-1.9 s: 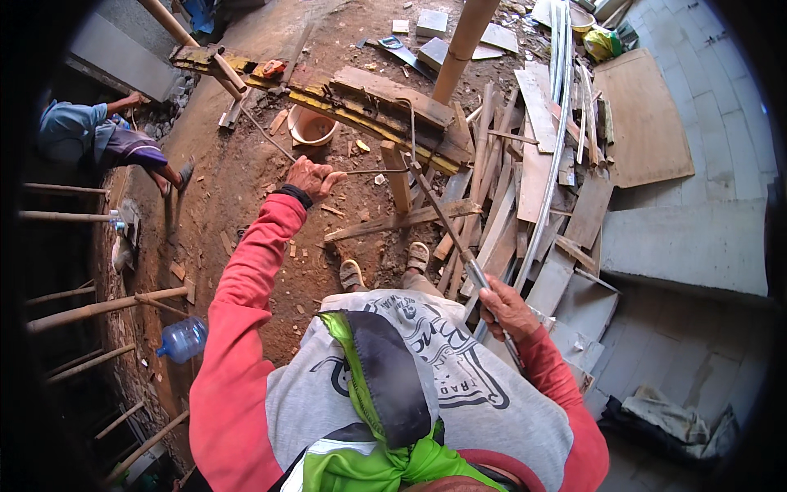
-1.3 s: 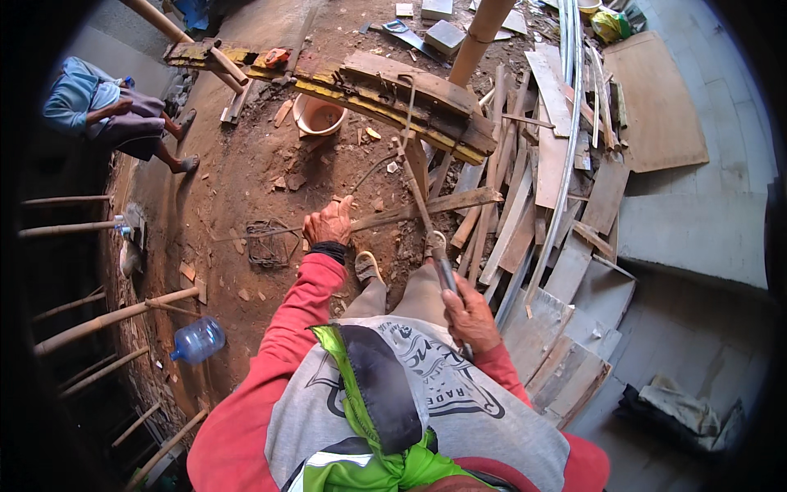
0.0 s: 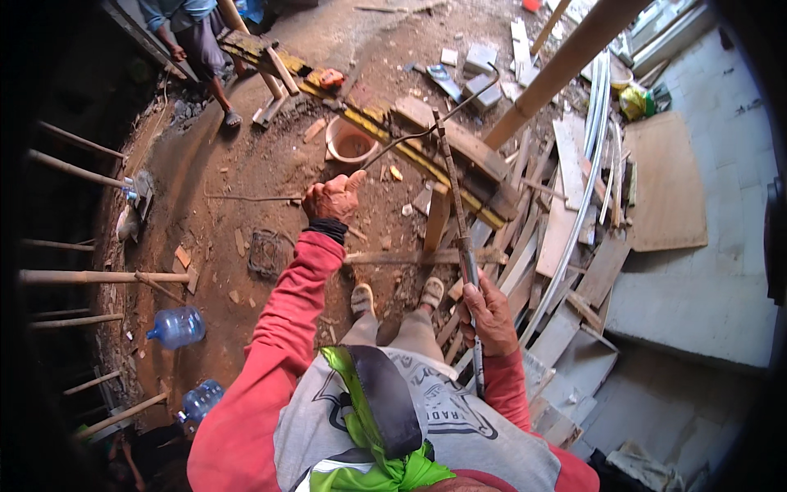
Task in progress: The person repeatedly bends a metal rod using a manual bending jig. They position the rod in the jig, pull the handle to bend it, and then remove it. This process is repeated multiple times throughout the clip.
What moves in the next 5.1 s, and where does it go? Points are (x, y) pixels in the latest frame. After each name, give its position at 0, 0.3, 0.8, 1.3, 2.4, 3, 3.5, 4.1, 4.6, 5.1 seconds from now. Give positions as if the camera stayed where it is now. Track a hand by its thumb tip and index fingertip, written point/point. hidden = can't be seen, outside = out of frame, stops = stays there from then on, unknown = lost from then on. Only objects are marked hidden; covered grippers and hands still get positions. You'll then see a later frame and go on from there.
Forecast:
thin bent steel rod: (368, 165) (374, 116) (365, 117) (407, 229) (424, 254) (433, 255) (444, 260) (433, 235) (401, 225) (391, 227)
long metal rebar bending lever: (465, 250) (438, 198) (508, 233) (490, 292) (522, 295) (521, 301) (496, 301) (506, 275) (523, 289) (526, 303)
left hand: (360, 172)/(341, 193) (367, 132)/(352, 152) (364, 132)/(342, 149) (405, 237)/(394, 246) (432, 268)/(427, 270) (432, 260)/(429, 282) (454, 267)/(450, 288) (445, 246)/(439, 266) (396, 225)/(389, 233) (384, 216)/(379, 237)
right hand: (467, 286)/(463, 269) (433, 249)/(441, 222) (510, 283)/(501, 259) (495, 317)/(488, 315) (536, 318)/(523, 311) (532, 322)/(521, 323) (504, 329)/(501, 338) (514, 303)/(507, 310) (534, 312)/(529, 323) (541, 322)/(530, 332)

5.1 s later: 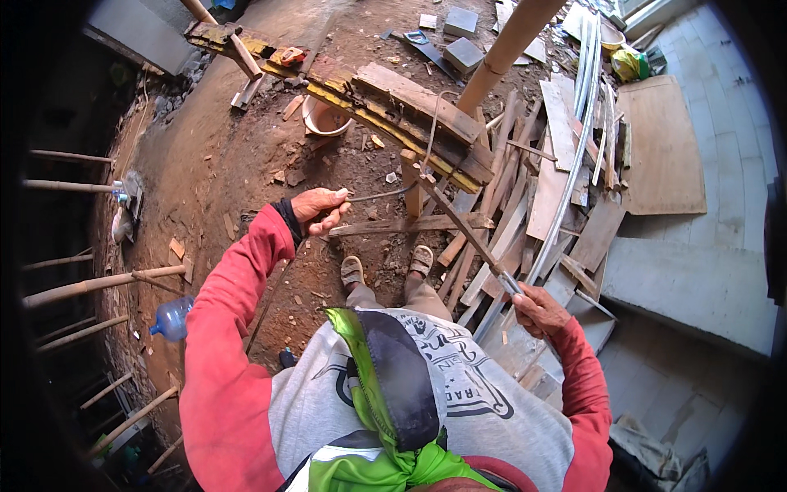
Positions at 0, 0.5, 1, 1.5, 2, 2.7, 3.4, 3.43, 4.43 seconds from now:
thin bent steel rod: (353, 199) (327, 136) (236, 6) (102, 124) (54, 154) (56, 127) (68, 144) (67, 142) (149, 147)
long metal rebar bending lever: (500, 273) (502, 257) (419, 148) (462, 150) (363, 131) (377, 158) (339, 180) (337, 179) (352, 250)
left hand: (345, 189)/(342, 211) (300, 127)/(307, 158) (206, 13)/(221, 47) (81, 125)/(107, 167) (39, 177)/(78, 192) unknown
right hand: (516, 294)/(508, 304) (510, 293)/(501, 299) (409, 224)/(410, 217) (468, 224)/(453, 215) (360, 208)/(363, 194) (390, 231)/(384, 231) (345, 250)/(346, 243) (342, 253)/(343, 246) (350, 299)/(358, 291)

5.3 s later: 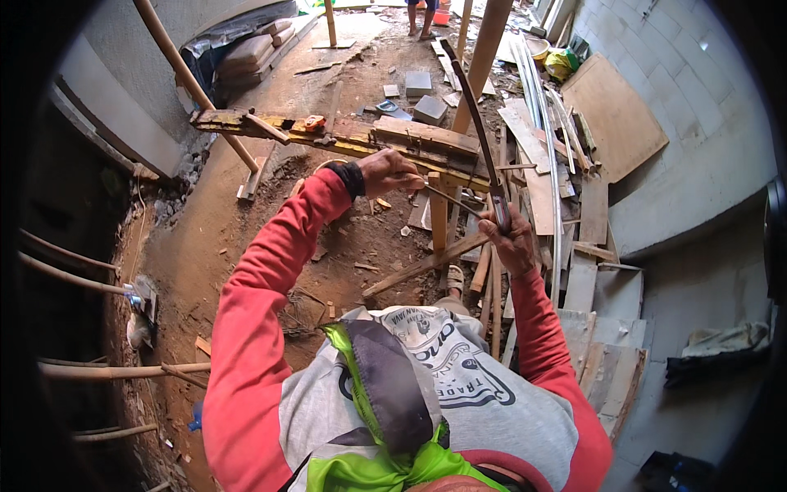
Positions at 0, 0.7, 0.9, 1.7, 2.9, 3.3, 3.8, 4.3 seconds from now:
thin bent steel rod: (430, 188) (464, 144) (463, 145) (452, 148) (454, 154) (458, 158) (459, 159) (460, 173)
long metal rebar bending lever: (497, 194) (547, 178) (540, 184) (514, 223) (511, 220) (511, 225) (562, 206) (550, 195)
left hand: (417, 186)/(418, 183) (372, 142)/(370, 137) (378, 136)/(377, 129) (365, 118)/(371, 103) (408, 164)/(410, 138) stops
right hand: (482, 222)/(489, 212) (530, 202)/(537, 205) (523, 205)/(531, 208) (505, 209)/(510, 212) (500, 207)/(507, 209) (498, 213)/(504, 216) (558, 229)/(565, 232) (557, 199)/(561, 195)

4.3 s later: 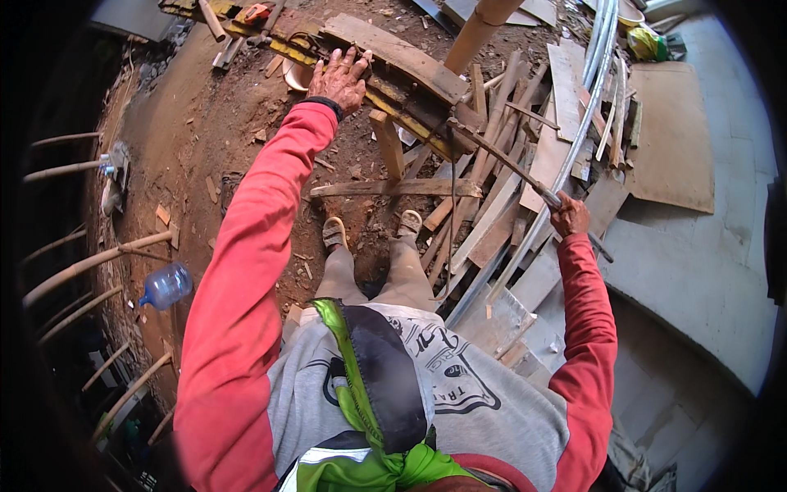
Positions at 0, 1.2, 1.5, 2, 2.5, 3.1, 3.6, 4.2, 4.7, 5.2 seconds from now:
thin bent steel rod: (430, 116) (434, 114) (436, 107) outside hidden (395, 23) (418, 67) (392, 72) (392, 75) (401, 75)
long metal rebar bending lever: (545, 193) (480, 247) (476, 240) (551, 276) (541, 285) (544, 315) (556, 264) (531, 134) (525, 135) (553, 208)
left hand: (357, 81)/(367, 52) (386, 207)/(382, 219) (384, 201)/(382, 212) (382, 233)/(382, 249) (286, 311)/(301, 282) (307, 138)/(319, 136) (321, 138)/(324, 132) (318, 152)/(320, 142) (313, 148)/(316, 139) (323, 148)/(325, 137)
right hand: (551, 204)/(558, 201) (479, 268)/(488, 267) (478, 264)/(484, 263) (532, 256)/(526, 264) (523, 270)/(515, 276) (530, 293)/(518, 299) (534, 251)/(532, 256) (513, 152)/(522, 145) (508, 155)/(514, 153) (533, 221)/(540, 224)

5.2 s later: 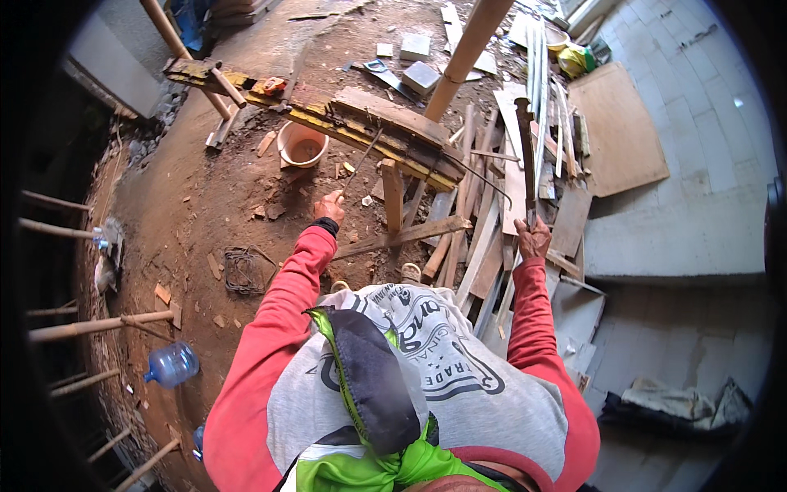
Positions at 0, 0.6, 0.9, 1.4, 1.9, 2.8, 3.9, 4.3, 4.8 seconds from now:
thin bent steel rod: (396, 133) (390, 137) (390, 144) (390, 144) (389, 148) (388, 149) (395, 140) (400, 136) (397, 131)
long metal rebar bending lever: (530, 207) (541, 177) (527, 144) (512, 120) (513, 136) (513, 139) (492, 256) (507, 248) (447, 247)
left hand: (341, 198)/(341, 190) (334, 207)/(334, 199) (329, 209)/(331, 200) (331, 212)/(332, 204) (330, 214)/(330, 206) (330, 214)/(334, 206) (338, 210)/(343, 206) (345, 201)/(347, 184) (380, 89)/(385, 89)
right hand: (518, 221)/(524, 222) (561, 178)/(557, 175) (543, 134)/(539, 134) (522, 108)/(520, 110) (523, 125)/(522, 124) (527, 125)/(526, 127) (501, 272)/(504, 281) (516, 264)/(521, 265) (428, 277)/(437, 280)

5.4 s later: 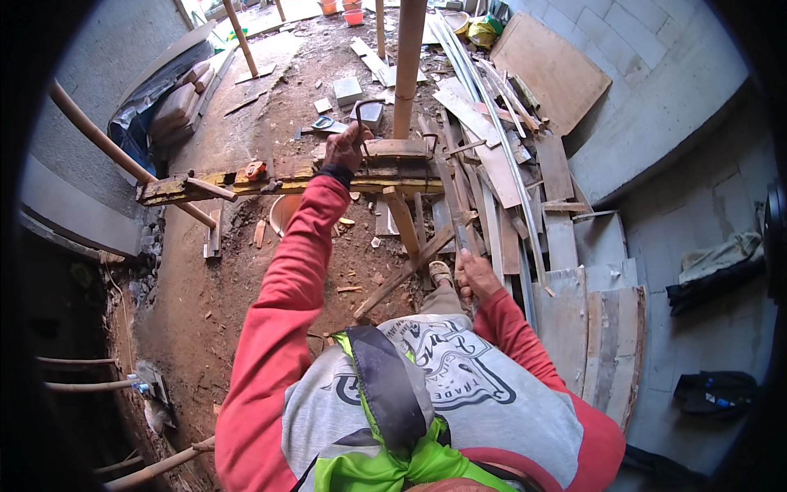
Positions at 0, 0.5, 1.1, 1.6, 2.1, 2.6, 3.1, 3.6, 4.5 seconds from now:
thin bent steel rod: (384, 160) (381, 159) (406, 132) (345, 188) (342, 137) (349, 140) (348, 146) (355, 159) (354, 175)
long metal rebar bending lever: (460, 225) (466, 221) (494, 193) (516, 220) (502, 211) (469, 154) (445, 173) (459, 173) (519, 148)
left hand: (365, 131)/(366, 131) (364, 128)/(363, 129) (432, 70)/(437, 65) (447, 192)/(448, 186) (446, 178)/(444, 178) (439, 209)/(438, 204) (340, 171)/(323, 170) (351, 193)/(352, 194) (357, 220)/(348, 197)
right hand: (463, 249)/(459, 270) (471, 241)/(471, 260) (487, 223)/(494, 235) (511, 240)/(516, 248) (502, 233)/(507, 240) (472, 181)/(479, 180) (461, 200)/(469, 198) (473, 199)/(480, 193) (528, 153)/(534, 146)

